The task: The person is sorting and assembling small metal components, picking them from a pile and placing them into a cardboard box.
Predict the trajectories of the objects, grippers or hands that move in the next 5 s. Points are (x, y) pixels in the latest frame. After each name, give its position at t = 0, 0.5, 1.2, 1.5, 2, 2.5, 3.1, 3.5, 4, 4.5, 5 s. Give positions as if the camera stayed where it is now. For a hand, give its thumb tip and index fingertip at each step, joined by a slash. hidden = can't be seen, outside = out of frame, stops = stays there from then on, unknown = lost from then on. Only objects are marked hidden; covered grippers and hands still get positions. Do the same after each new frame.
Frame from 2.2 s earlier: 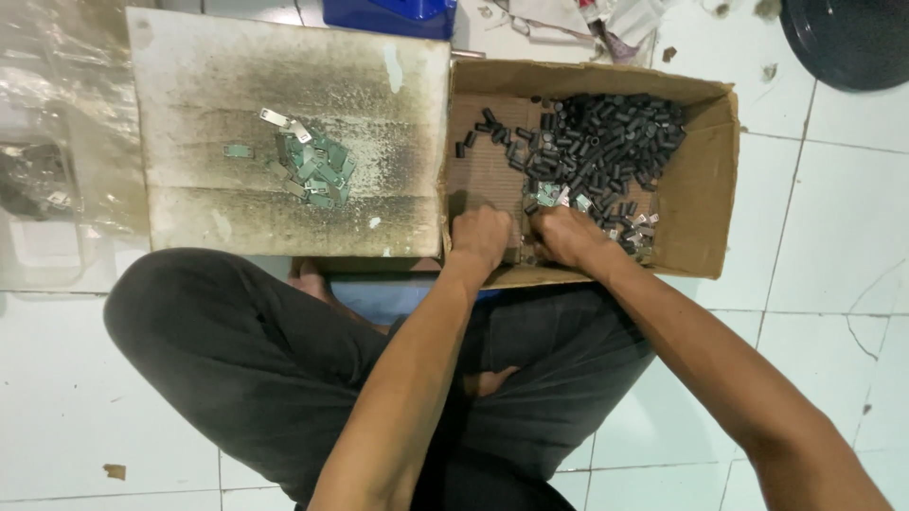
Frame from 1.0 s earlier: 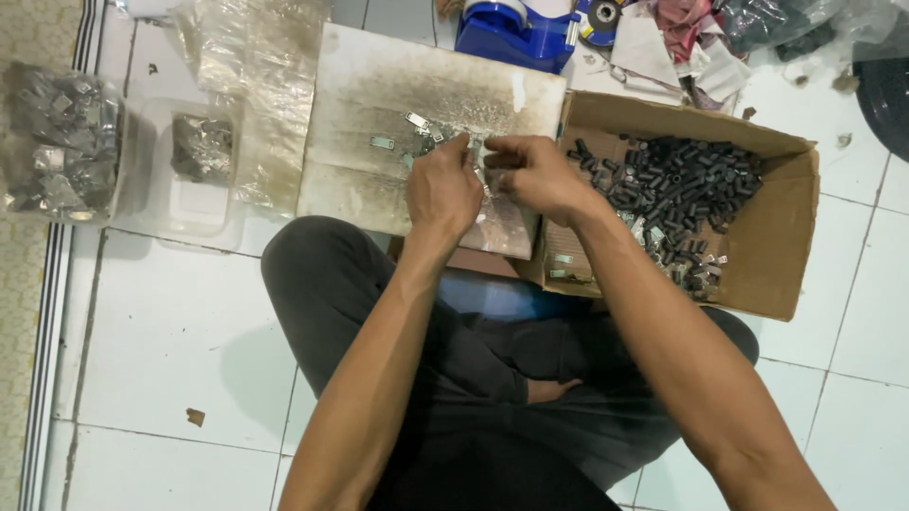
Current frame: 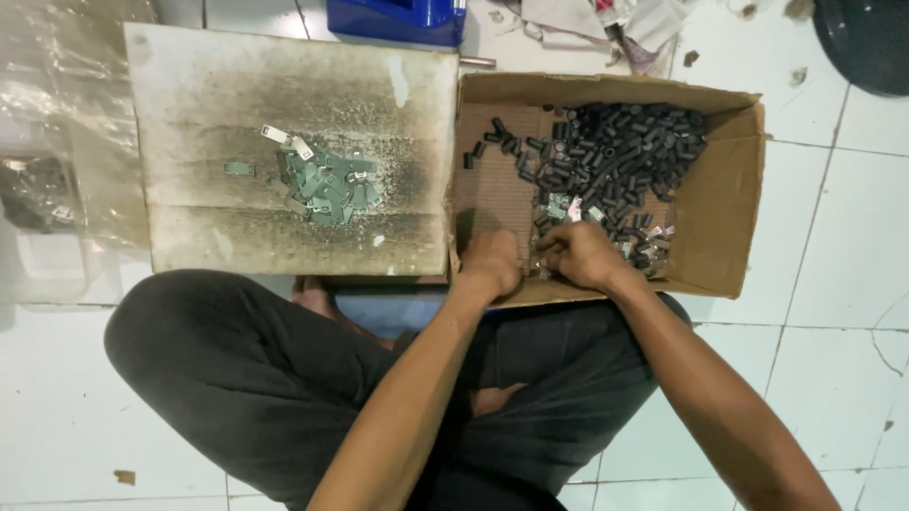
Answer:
handful of metal plates: hidden hidden hidden hidden hidden hidden hidden hidden (523, 247) (521, 251) (537, 234)
left hand: (504, 265)/(503, 268) (498, 260)/(495, 263) (510, 214)/(516, 217) (510, 232)/(512, 224) (497, 227)/(502, 231) (501, 233)/(508, 240) (503, 235)/(508, 226) (524, 209)/(534, 211) (512, 210)/(521, 233) (512, 212)/(523, 231) (517, 191)/(550, 217)
right hand: (547, 263)/(540, 253) (515, 279)/(513, 272) (535, 212)/(535, 199) (555, 260)/(546, 231) (563, 238)/(559, 226) (540, 247)/(542, 241) (549, 246)/(543, 235) (561, 230)/(562, 214) (552, 269)/(562, 252) (578, 251)/(583, 248) (564, 230)/(557, 224)

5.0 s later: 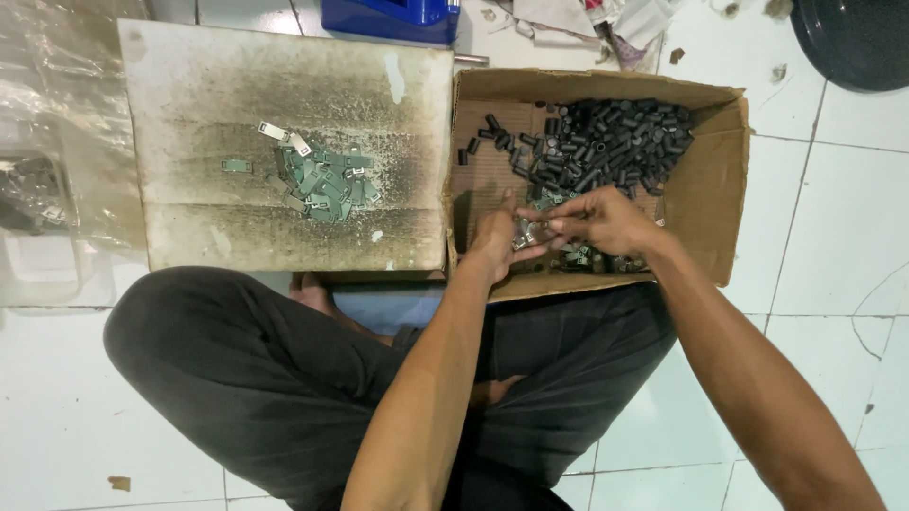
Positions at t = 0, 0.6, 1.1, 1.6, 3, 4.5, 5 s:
handful of metal plates: (527, 233) (505, 232) (511, 227) (506, 223) (491, 224) (501, 227) hidden
left hand: (507, 190)/(539, 215) (493, 191)/(505, 216) (510, 198)/(512, 221) (498, 196)/(510, 217) (464, 187)/(493, 209) (499, 191)/(507, 210) (495, 189)/(490, 206)
right hand: (553, 228)/(546, 223) (574, 204)/(574, 195) (541, 208)/(549, 176) (563, 215)/(568, 207) (546, 212)/(551, 203) (535, 168)/(538, 169) (569, 176)/(577, 177)

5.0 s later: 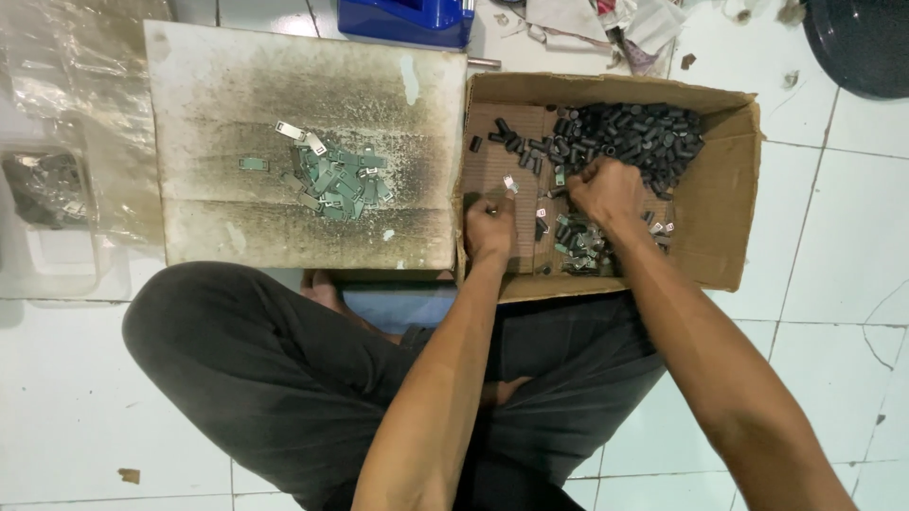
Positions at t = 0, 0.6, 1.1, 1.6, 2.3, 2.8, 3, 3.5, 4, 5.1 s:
pile of flat metal plates: (338, 177) (338, 177) (338, 177) (338, 177) (338, 177) (352, 180) (358, 181) (332, 185) (303, 189) (338, 178)
handful of metal plates: hidden hidden hidden (530, 211) (530, 203) (366, 205) hidden hidden hidden hidden
left hand: (506, 193)/(501, 210) (505, 190)/(496, 186) (525, 185)/(527, 197) (528, 183)/(538, 184) (505, 173)/(517, 175) (315, 160)/(350, 148) (238, 156)/(241, 124) (241, 166)/(221, 131) (253, 197)/(207, 138) (537, 217)/(538, 217)
right hand: (579, 181)/(586, 183) (558, 181)/(568, 177) (588, 171)/(591, 163) (558, 186)/(567, 182) (553, 200)/(554, 205) (415, 216)/(393, 203) (336, 245)/(378, 149) (277, 187)/(270, 137) (290, 195)/(288, 178) (575, 235)/(578, 215)

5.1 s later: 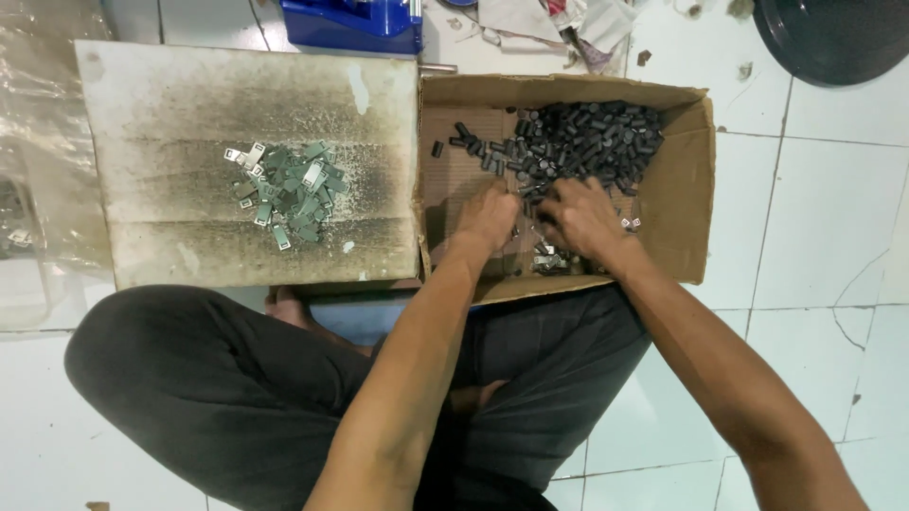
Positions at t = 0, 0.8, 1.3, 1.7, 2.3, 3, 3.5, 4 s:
left hand: (506, 215)/(508, 215) (488, 207)/(489, 202) (487, 222)/(486, 217) (488, 228)/(490, 218) (497, 238)/(491, 250) (531, 213)/(534, 249) (506, 216)/(516, 237) (504, 211)/(510, 227)
right hand: (545, 232)/(547, 211) (515, 244)/(510, 216) (518, 235)/(519, 218) (518, 236)/(519, 221) (526, 268)/(530, 255) (538, 249)/(534, 243) (534, 271)/(547, 260) (536, 259)/(548, 252)

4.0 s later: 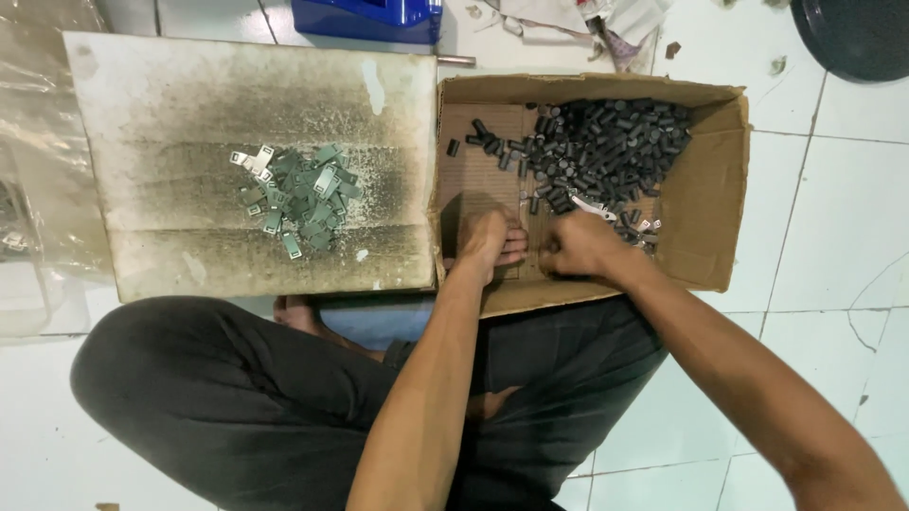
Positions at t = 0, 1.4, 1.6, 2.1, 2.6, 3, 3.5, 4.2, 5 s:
left hand: (514, 209)/(520, 225) (537, 234)/(528, 231) (533, 239)/(522, 214) (518, 227)/(504, 229) (521, 216)/(501, 212) (528, 244)/(524, 237) (530, 221)/(526, 223) (537, 229)/(534, 239) (547, 205)/(548, 216)
right hand: (545, 258)/(557, 250) (596, 226)/(600, 218) (604, 222)/(601, 205) (544, 249)/(540, 233) (535, 229)/(518, 227) (570, 216)/(558, 215) (588, 208)/(585, 200) (582, 211)/(573, 205) (611, 209)/(618, 199)

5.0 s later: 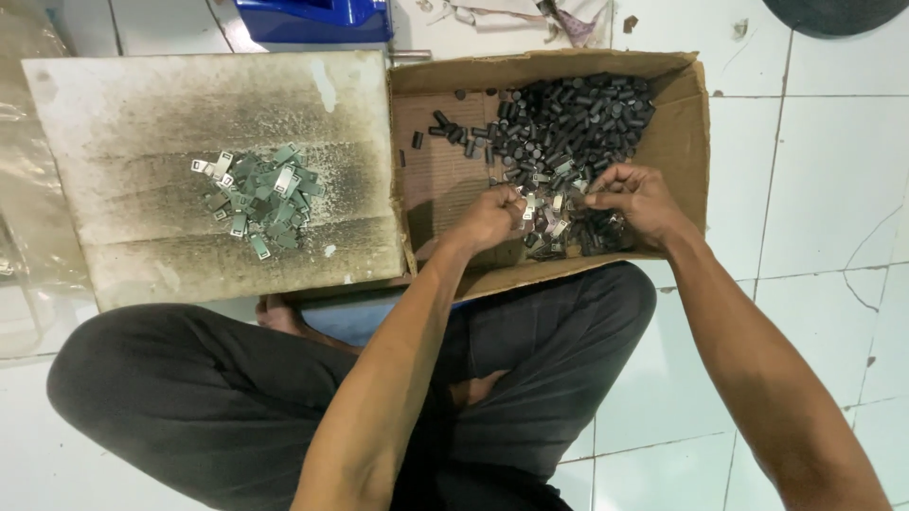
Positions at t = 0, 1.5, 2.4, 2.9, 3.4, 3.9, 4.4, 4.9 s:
handful of metal plates: (527, 207) (525, 210) (502, 214) (505, 216) (514, 216) (517, 217) (507, 209) (498, 212)
left hand: (521, 202)/(524, 213) (505, 161)/(546, 169) (498, 187)/(507, 200) (497, 195)/(508, 203) (515, 185)/(525, 188) (521, 173)/(539, 189) (512, 193)/(509, 181) (505, 202)/(511, 209)
right hand: (585, 201)/(592, 190) (556, 204)/(556, 186) (572, 194)/(573, 172) (560, 211)/(555, 200) (585, 209)/(583, 200) (553, 216)/(555, 199) (544, 188)/(546, 168) (558, 208)/(565, 192)

